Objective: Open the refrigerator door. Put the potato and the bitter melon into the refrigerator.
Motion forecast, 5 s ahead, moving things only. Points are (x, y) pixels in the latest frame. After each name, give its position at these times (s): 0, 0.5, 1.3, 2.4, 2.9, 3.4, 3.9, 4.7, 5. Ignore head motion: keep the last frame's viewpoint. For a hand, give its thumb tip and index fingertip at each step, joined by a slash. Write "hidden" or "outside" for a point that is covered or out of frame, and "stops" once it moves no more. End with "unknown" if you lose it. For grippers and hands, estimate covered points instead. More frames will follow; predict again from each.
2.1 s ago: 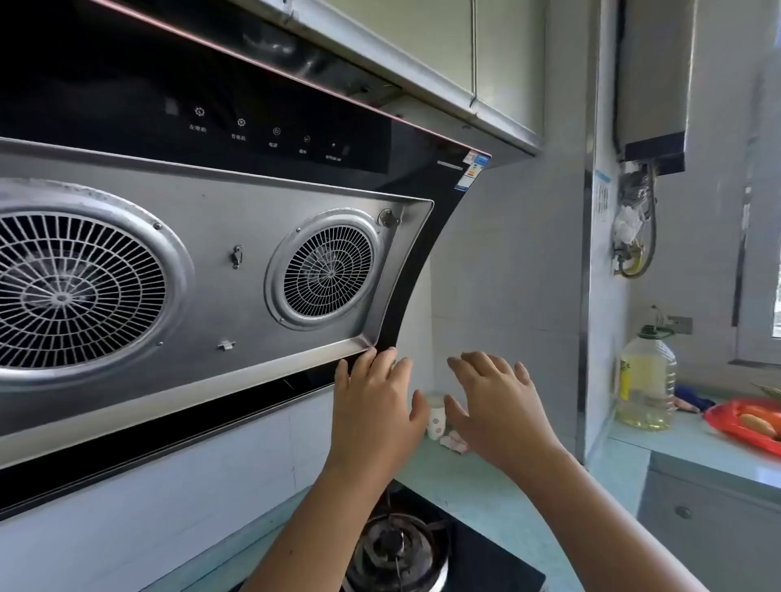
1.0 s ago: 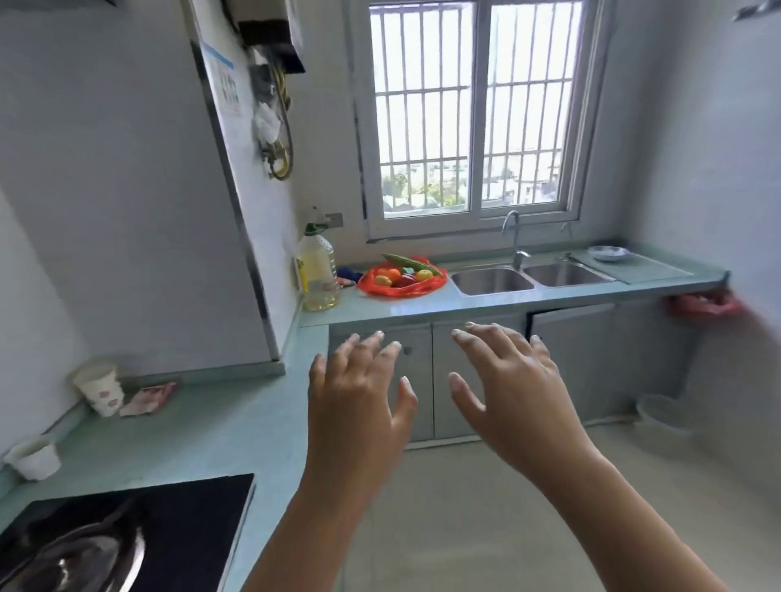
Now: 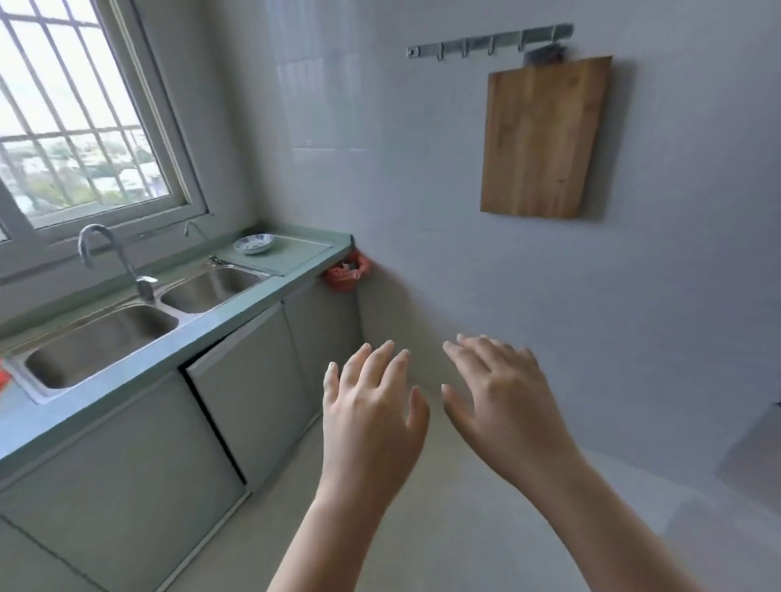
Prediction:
left hand: (414, 390)/(404, 361) (515, 300)/(514, 286) (770, 246)/(774, 237) outside outside outside outside outside outside
right hand: (447, 385)/(450, 352) (551, 315)/(564, 294) outside outside outside outside (776, 282)/outside outside outside

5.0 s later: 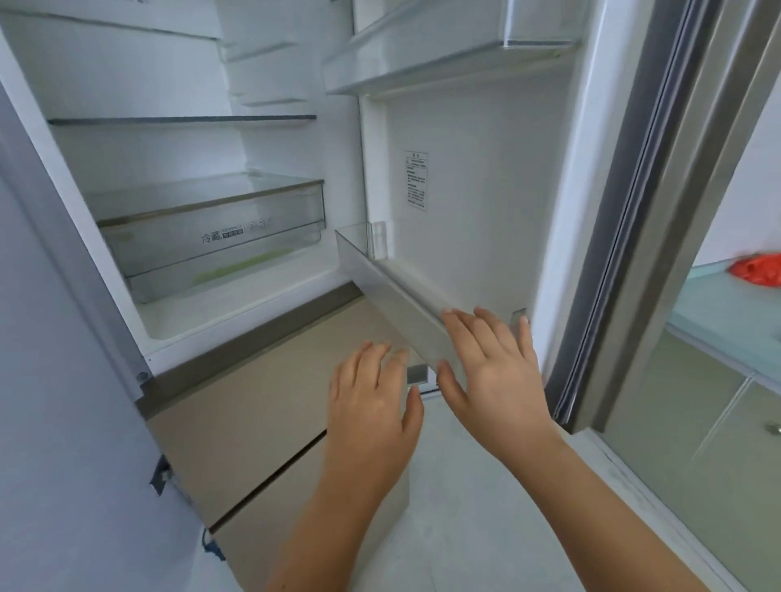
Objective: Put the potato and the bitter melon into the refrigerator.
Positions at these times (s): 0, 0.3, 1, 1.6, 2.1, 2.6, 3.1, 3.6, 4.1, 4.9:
upper refrigerator door: (519, 207) (521, 196) (542, 145) (517, 146) (507, 154) (507, 154) hidden hidden hidden hidden
left hand: (409, 385)/(401, 355) (465, 361)/(459, 335) (585, 275)/(582, 257) (583, 253)/(580, 239) (592, 259)/(593, 249) (733, 355)/(755, 347) unknown
right hand: (446, 356)/(451, 315) (509, 325)/(506, 297) (626, 269)/(631, 249) (606, 241)/(621, 228) (626, 268)/(648, 244) outside unknown

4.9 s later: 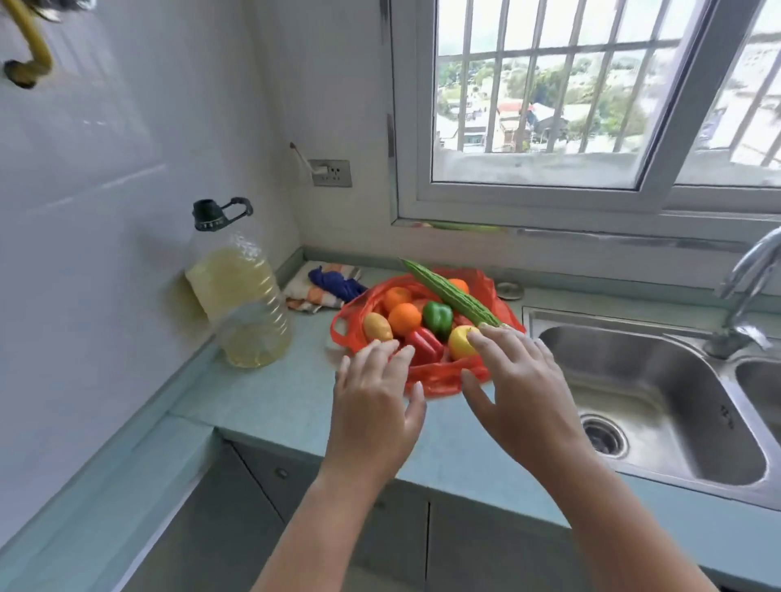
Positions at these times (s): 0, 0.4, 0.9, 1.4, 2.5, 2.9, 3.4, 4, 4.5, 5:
potato: (377, 327) (377, 327) (377, 327) (377, 327) (377, 320) (385, 301) (435, 300) (620, 424) hidden hidden
green bitter melon: (454, 297) (454, 297) (454, 297) (454, 297) (455, 311) (465, 298) (508, 312) (754, 481) hidden hidden
left hand: (418, 382)/(409, 351) (398, 310)/(395, 297) (385, 303)/(387, 294) (394, 319)/(386, 300) (392, 327)/(379, 301) (399, 310)/(387, 280) (445, 313)/(444, 283) (621, 471)/(660, 403) unknown
right hand: (466, 367)/(472, 339) (445, 300)/(451, 289) (440, 294)/(446, 279) (449, 307)/(455, 286) (455, 316)/(451, 298) (463, 302)/(461, 285) (505, 321)/(509, 298) (736, 512)/(780, 482) unknown

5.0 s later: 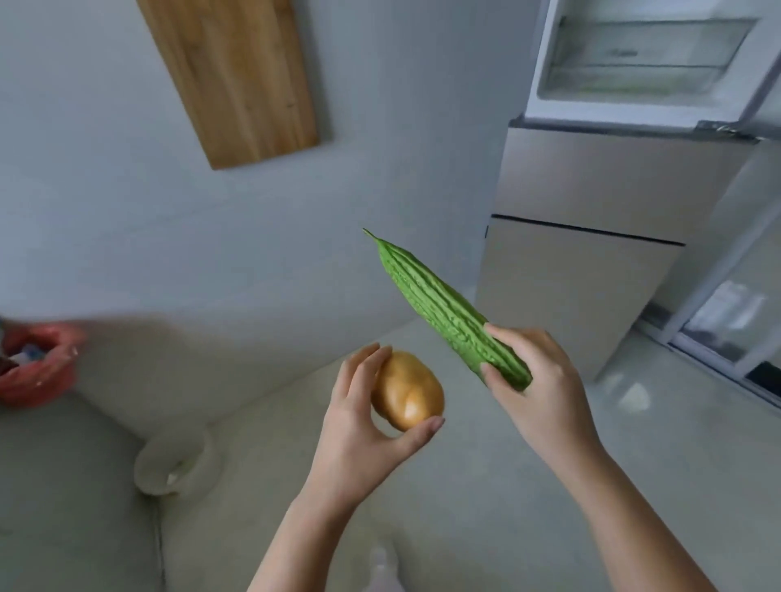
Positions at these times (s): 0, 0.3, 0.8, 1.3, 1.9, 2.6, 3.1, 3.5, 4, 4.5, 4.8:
potato: (406, 391) (422, 266) (496, 194) (610, 108) (628, 40) (624, 4) (628, 2) (633, 4) (627, 4) stops
green bitter melon: (464, 327) (479, 229) (551, 173) (663, 109) (674, 37) outside stops
left hand: (445, 424)/(402, 346) (445, 285)/(422, 234) (511, 208)/(501, 170) (623, 119)/(616, 88) (638, 51)/(635, 20) (638, 10)/outside (640, 8)/outside (639, 10)/outside (632, 10)/outside stops
right hand: (488, 363)/(486, 326) (495, 265)/(498, 233) (554, 201)/(564, 176) (658, 126)/(673, 102) (672, 49)/(683, 28) (671, 14)/outside (674, 5)/outside (675, 5)/outside stops

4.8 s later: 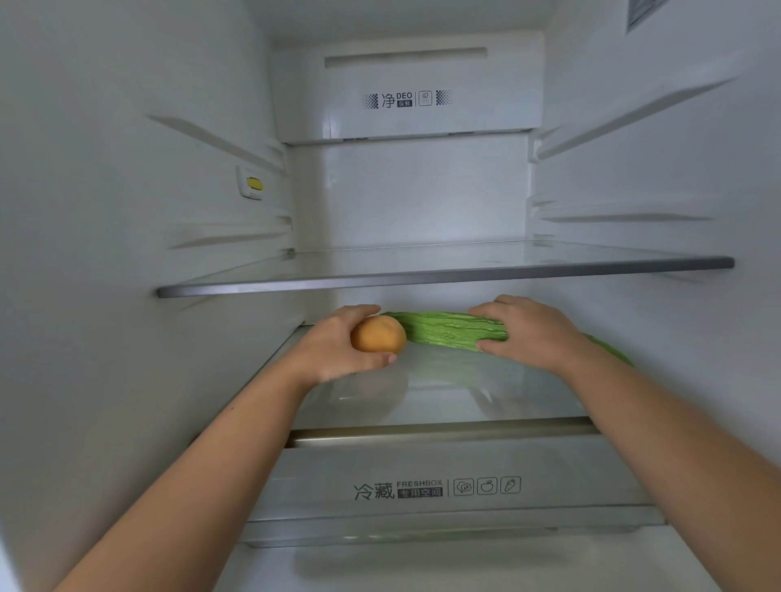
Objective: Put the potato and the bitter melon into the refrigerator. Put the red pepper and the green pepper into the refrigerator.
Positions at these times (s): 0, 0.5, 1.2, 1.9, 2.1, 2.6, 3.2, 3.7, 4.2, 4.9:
green bitter melon: (488, 332) (490, 348) (490, 348) hidden hidden hidden hidden hidden hidden hidden
left hand: (393, 356)/(382, 303) (390, 361)/(364, 309) outside/(291, 540) unknown
right hand: (472, 337)/(463, 303) (439, 334)/(440, 304) (356, 578)/(375, 515) unknown

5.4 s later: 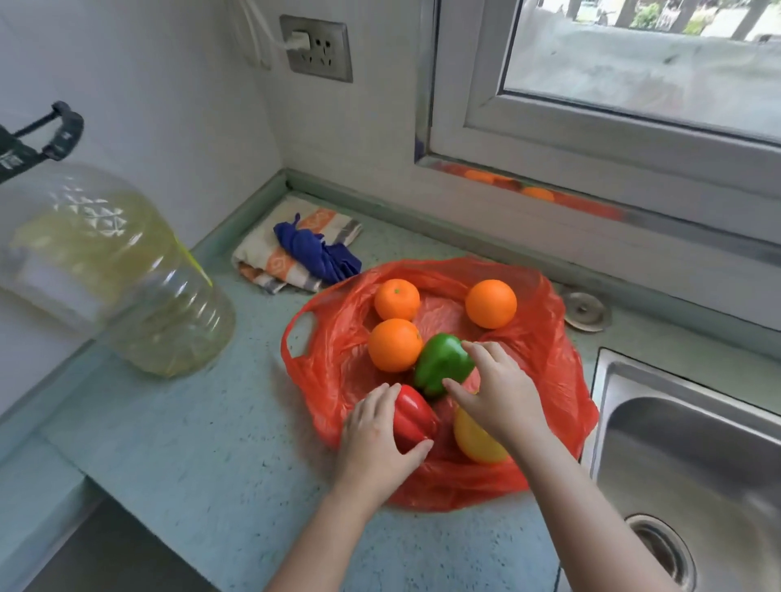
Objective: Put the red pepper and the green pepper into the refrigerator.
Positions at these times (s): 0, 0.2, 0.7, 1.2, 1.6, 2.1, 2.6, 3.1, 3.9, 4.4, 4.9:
red bell pepper: (411, 416) (411, 416) (401, 414) (394, 411) (384, 397) (252, 479) outside hidden hidden hidden hidden
green bell pepper: (442, 364) (442, 364) (431, 363) (430, 362) (441, 353) (346, 401) outside hidden hidden hidden hidden
left hand: (434, 436)/(400, 374) (437, 433)/(400, 369) (425, 433)/(391, 366) (420, 433)/(380, 365) (411, 424)/(368, 359) (290, 526)/(220, 431) unknown
right hand: (444, 378)/(462, 337) (435, 370)/(455, 328) (413, 380)/(442, 320) (412, 391)/(434, 324) (421, 383)/(444, 315) (320, 450)/(342, 340) outside unknown

